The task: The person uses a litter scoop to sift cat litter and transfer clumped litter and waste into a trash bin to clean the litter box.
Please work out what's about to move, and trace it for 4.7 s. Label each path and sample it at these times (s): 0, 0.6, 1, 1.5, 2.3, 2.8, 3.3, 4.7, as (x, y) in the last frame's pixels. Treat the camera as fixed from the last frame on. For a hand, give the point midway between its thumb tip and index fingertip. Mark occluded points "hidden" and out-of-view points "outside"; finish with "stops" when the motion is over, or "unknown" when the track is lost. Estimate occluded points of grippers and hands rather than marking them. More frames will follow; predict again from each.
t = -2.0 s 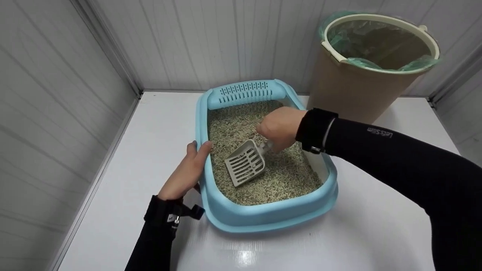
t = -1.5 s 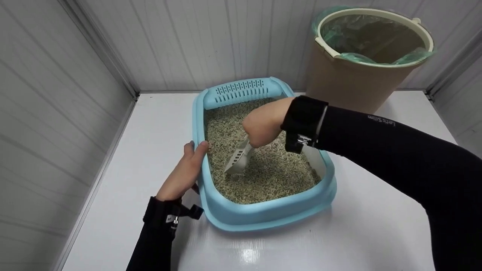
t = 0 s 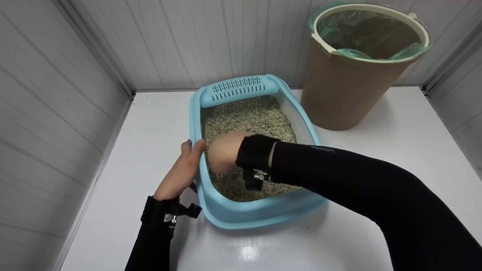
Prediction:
white slotted litter scoop: (224, 166) (218, 143) (215, 129) (222, 119) (221, 117) (222, 130) (239, 116) hidden
right hand: (223, 166) (224, 165) (219, 148) (221, 139) (227, 135) (231, 146) (249, 130) unknown

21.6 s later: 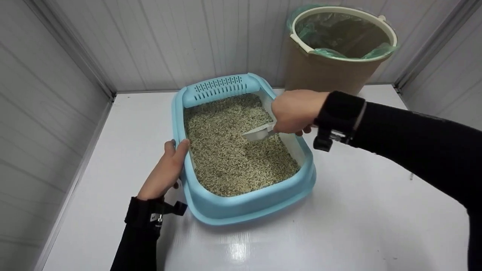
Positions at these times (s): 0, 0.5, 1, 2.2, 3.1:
white slotted litter scoop: (262, 132) (252, 132) (239, 119) (226, 121) (225, 121)
right hand: (283, 130) (260, 126) (254, 122) (237, 129) (244, 131)

